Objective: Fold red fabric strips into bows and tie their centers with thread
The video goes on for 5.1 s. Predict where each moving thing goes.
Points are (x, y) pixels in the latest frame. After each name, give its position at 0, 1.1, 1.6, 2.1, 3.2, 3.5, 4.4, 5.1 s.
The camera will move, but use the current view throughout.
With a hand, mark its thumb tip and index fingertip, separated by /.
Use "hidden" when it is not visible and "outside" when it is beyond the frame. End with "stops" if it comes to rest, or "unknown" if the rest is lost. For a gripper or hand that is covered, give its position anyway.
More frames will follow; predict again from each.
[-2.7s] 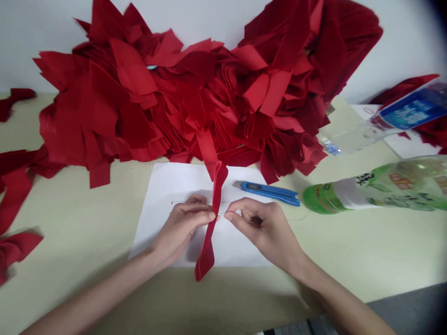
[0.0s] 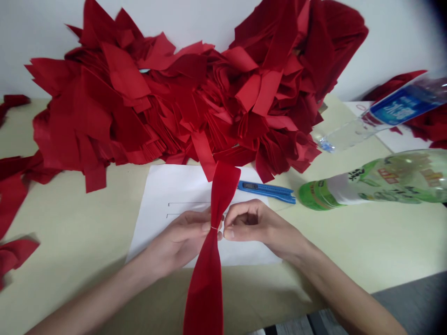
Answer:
red fabric bow: (214, 229) (224, 243) (237, 306) (222, 240) (217, 230) (224, 275) (233, 294) (219, 229)
thin white thread: (221, 232) (232, 251) (231, 277) (286, 237) (221, 233) (225, 273) (230, 279) (222, 228)
left hand: (218, 222)/(223, 230) (225, 243)/(228, 247) (239, 307)/(235, 304) (216, 246)/(216, 251) (218, 230)/(215, 236) (226, 278)/(234, 271) (233, 296)/(235, 286) (220, 230)/(223, 232)
right hand: (224, 235)/(228, 235) (242, 256)/(239, 269) (228, 266)/(226, 265) (230, 258)/(225, 265) (233, 242)/(232, 256) (232, 249)/(232, 252) (230, 259)/(226, 272) (226, 221)/(226, 227)

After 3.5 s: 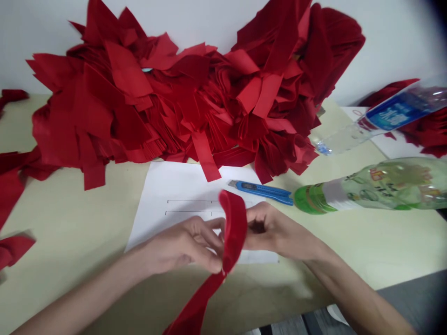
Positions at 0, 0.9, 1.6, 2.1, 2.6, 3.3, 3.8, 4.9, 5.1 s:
red fabric bow: (223, 273) (231, 292) (218, 228) (226, 272) (222, 250) (217, 225) (219, 230) (215, 213) (207, 207)
thin white thread: (223, 271) (229, 277) (221, 227) (226, 271) (292, 237) (220, 224) (222, 230) (220, 211) (225, 210)
left hand: (225, 276)/(233, 270) (231, 295)/(233, 285) (220, 229)/(223, 231) (227, 271)/(232, 268) unknown
right hand: (231, 248)/(231, 251) (229, 258)/(224, 271) (226, 220)/(225, 226) (230, 244)/(227, 248) (234, 252)/(227, 259) (222, 224)/(225, 225) (222, 228)/(218, 226) (224, 209)/(222, 213) (239, 204)/(238, 209)

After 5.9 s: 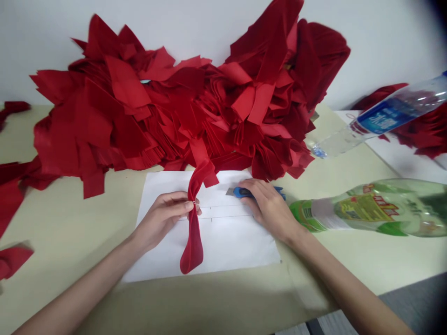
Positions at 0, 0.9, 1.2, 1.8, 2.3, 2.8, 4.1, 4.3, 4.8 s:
red fabric bow: (193, 205) (186, 206) (185, 207) (197, 208) (202, 212) (206, 211) stops
blue utility knife: (256, 193) (230, 203) (232, 204) (243, 195) (245, 185) stops
thin white thread: (218, 207) (195, 209) (195, 208) (201, 208) (207, 213) stops
left hand: (196, 203)/(198, 207) (192, 201)/(188, 210) (190, 202)/(188, 209) (201, 206)/(204, 208) (205, 211)/(205, 217) (207, 213)/(213, 216) (208, 211)/(214, 204) (208, 210)/(215, 204) (212, 217)/(219, 212)
right hand: (244, 196)/(238, 187) (207, 212)/(208, 205) (210, 211)/(211, 205) (225, 203)/(224, 182) (207, 216)/(208, 215) (210, 209)/(211, 216) (215, 206)/(213, 215) stops

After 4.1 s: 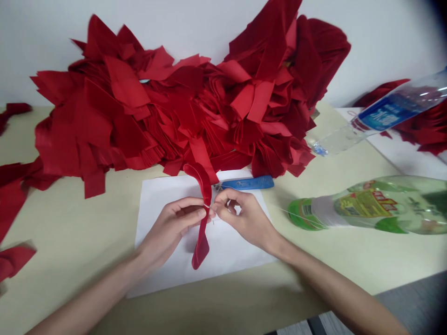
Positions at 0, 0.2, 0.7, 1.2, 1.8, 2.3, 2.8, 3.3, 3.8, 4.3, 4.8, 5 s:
thin white thread: (211, 208) (211, 209) (210, 210) (282, 209) stops
left hand: (208, 210)/(214, 203) (208, 209)/(215, 203) (212, 215)/(219, 210) (207, 217)/(207, 222) (209, 209)/(211, 227) (208, 219)/(212, 228) (208, 219)/(214, 226) (206, 212)/(207, 207) (204, 217)/(207, 210) (212, 216)/(211, 210) (194, 218)/(195, 214) (176, 204)/(177, 201)
right hand: (215, 205)/(213, 213) (215, 205)/(214, 214) (213, 204)/(214, 212) (211, 209)/(211, 205) (216, 200)/(218, 199) (214, 200)/(217, 199) (214, 202)/(217, 202) (214, 201)/(221, 207) (212, 211)/(206, 216) (210, 209)/(214, 215) (234, 188)/(236, 188) (239, 185)/(246, 192)

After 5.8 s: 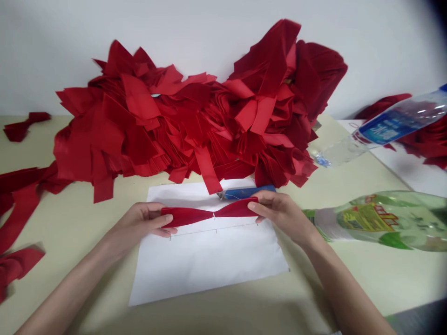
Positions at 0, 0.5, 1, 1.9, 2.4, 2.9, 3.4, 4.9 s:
red fabric bow: (214, 214) (219, 231) (218, 232) (218, 226) (217, 226) (218, 225) (220, 224) (219, 238)
left hand: (176, 214)/(170, 219) (177, 225)/(170, 244) (166, 223)/(172, 218) (205, 258)/(204, 237) (204, 257)/(203, 237) (207, 227)/(213, 221) (214, 225)/(216, 227) (220, 238)/(219, 246)
right hand: (248, 203)/(252, 209) (265, 210)/(258, 215) (279, 208)/(272, 199) (237, 227)/(230, 218) (260, 233)/(253, 226) (268, 225)/(262, 220) (229, 226)/(221, 222) (226, 240)/(222, 244)

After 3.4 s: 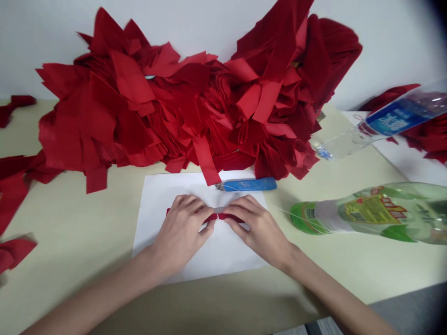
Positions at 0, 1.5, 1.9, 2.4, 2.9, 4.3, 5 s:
red fabric bow: (218, 216) (217, 229) (223, 232) (215, 213) (216, 221) (188, 185) (152, 152)
thin white thread: (284, 210) (284, 210) (284, 210) (283, 212) (246, 231) (285, 212) (283, 210)
left hand: (212, 216)/(214, 218) (218, 229)/(217, 237) (218, 229)/(220, 236) (212, 215)/(216, 218) (214, 224)/(219, 229) (184, 191)/(189, 195) (151, 153)/(153, 154)
right hand: (227, 218)/(220, 213) (225, 231)/(221, 235) (225, 222)/(226, 229) (239, 231)/(232, 231) (248, 231)/(251, 240) (296, 235)/(298, 244) (284, 246)/(288, 251)

